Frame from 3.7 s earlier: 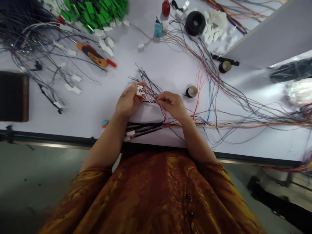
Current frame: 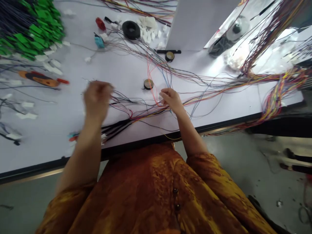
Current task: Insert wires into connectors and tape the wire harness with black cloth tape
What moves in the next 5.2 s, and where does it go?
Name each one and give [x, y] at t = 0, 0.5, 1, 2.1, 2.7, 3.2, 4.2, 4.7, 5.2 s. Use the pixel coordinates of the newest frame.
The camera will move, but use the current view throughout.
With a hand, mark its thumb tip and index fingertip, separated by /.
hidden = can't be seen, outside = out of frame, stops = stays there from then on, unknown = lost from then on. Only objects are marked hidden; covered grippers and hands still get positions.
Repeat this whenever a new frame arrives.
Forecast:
multicolored wire harness: [144, 112] [145, 114] [148, 111] [154, 111] [156, 110] [152, 109] [149, 113] [149, 113] [132, 118]
right hand: [158, 92]/[160, 92] [158, 98]/[159, 99] [161, 99]/[161, 100] [173, 101]/[175, 103] [169, 90]/[171, 92] [173, 92]/[174, 95] [176, 95]/[173, 94] [173, 94]/[174, 92] [76, 84]/[81, 89]

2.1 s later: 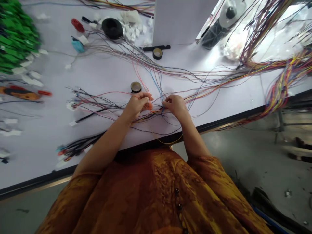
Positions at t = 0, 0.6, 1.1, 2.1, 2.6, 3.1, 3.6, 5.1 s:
multicolored wire harness: [144, 116] [145, 115] [141, 114] [140, 117] [141, 116] [112, 130] [119, 124] [114, 123]
left hand: [150, 100]/[151, 97] [161, 104]/[160, 103] [144, 82]/[143, 80] [95, 72]/[96, 79] [27, 58]/[40, 69] [19, 69]/[51, 78] [82, 108]/[76, 101] [70, 103]/[77, 101]
right hand: [164, 103]/[166, 104] [157, 93]/[160, 94] [162, 94]/[164, 96] [167, 96]/[164, 95] [163, 95]/[165, 93] [43, 101]/[50, 106] [28, 96]/[37, 101] [87, 106]/[89, 111]

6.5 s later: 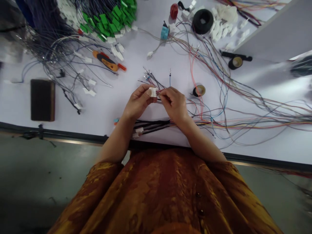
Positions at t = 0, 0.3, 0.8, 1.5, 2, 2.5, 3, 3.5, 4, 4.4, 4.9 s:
white multi-pin connector: [153, 92] [152, 92] [148, 95] [149, 91] [149, 92] [151, 93] [151, 93] [152, 94] [152, 93] [148, 94] [132, 88]
left hand: [151, 90]/[153, 89] [151, 89]/[153, 87] [149, 88]/[150, 92] [146, 86]/[150, 86] [147, 87]/[152, 87] [149, 88]/[153, 88] [151, 90]/[154, 89] [150, 90]/[154, 89] [152, 91]/[156, 89] [148, 87]/[153, 89] [139, 76]/[135, 88]
right hand: [160, 95]/[158, 100] [159, 96]/[159, 99] [150, 111]/[155, 113] [160, 98]/[158, 100] [160, 97]/[159, 101] [161, 97]/[161, 103] [159, 95]/[160, 102] [158, 98]/[157, 100] [161, 100]/[158, 102] [162, 102]/[166, 92] [163, 102]/[159, 101]

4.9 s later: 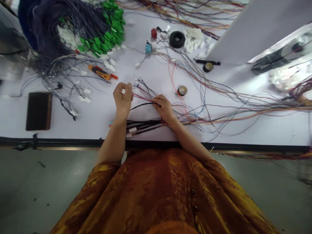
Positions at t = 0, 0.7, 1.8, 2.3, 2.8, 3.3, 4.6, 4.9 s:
white multi-pin connector: [124, 92] [128, 93] hidden hidden hidden [126, 96] [128, 98] [130, 99]
left hand: [129, 82]/[127, 92] [125, 85]/[127, 90] [141, 97]/[143, 105] [143, 90]/[144, 90] [133, 70]/[135, 74] [121, 76]/[125, 83] [125, 83]/[126, 88] [130, 83]/[129, 89]
right hand: [153, 103]/[149, 102] [192, 96]/[196, 90] [162, 88]/[164, 92] [162, 91]/[163, 94] [161, 103]/[159, 104] [168, 98]/[166, 99] [173, 91]/[172, 88] [192, 64]/[188, 63]

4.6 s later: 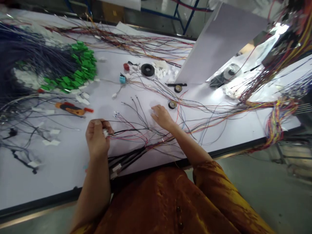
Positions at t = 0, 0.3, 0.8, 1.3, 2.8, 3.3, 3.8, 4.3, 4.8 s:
multicolored wire harness: [156, 143] [154, 141] [151, 139] [151, 140] [152, 143] [154, 143] [154, 144] [155, 144] [150, 145]
small black connector: hidden hidden hidden hidden [119, 107] [119, 107] [120, 107] [112, 122] [107, 126]
light blue connector: [123, 79] [123, 79] [123, 79] [126, 85] [122, 86] stops
left hand: [101, 119]/[103, 123] [106, 118]/[106, 123] [106, 118]/[107, 123] [107, 119]/[108, 124] [106, 119]/[108, 124] [105, 119]/[107, 124] [104, 119]/[108, 124] [108, 120]/[113, 120] [106, 120]/[113, 122]
right hand: [152, 114]/[151, 111] [164, 89]/[160, 88] [138, 88]/[138, 87] [145, 68]/[147, 70] unknown

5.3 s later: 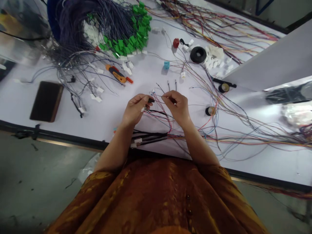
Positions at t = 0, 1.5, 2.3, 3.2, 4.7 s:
white multi-pin connector: [143, 109] [144, 111] [143, 109] hidden [147, 97]
small black connector: [151, 100] [156, 101] [152, 100] [124, 102] hidden
left hand: [150, 95]/[149, 99] [153, 103]/[149, 98] [150, 99]/[148, 97] [139, 92]/[137, 87] [160, 105]/[155, 113]
right hand: [164, 98]/[163, 101] [163, 100]/[165, 108] [159, 104]/[158, 109] [147, 113]/[147, 116] [139, 84]/[148, 88]

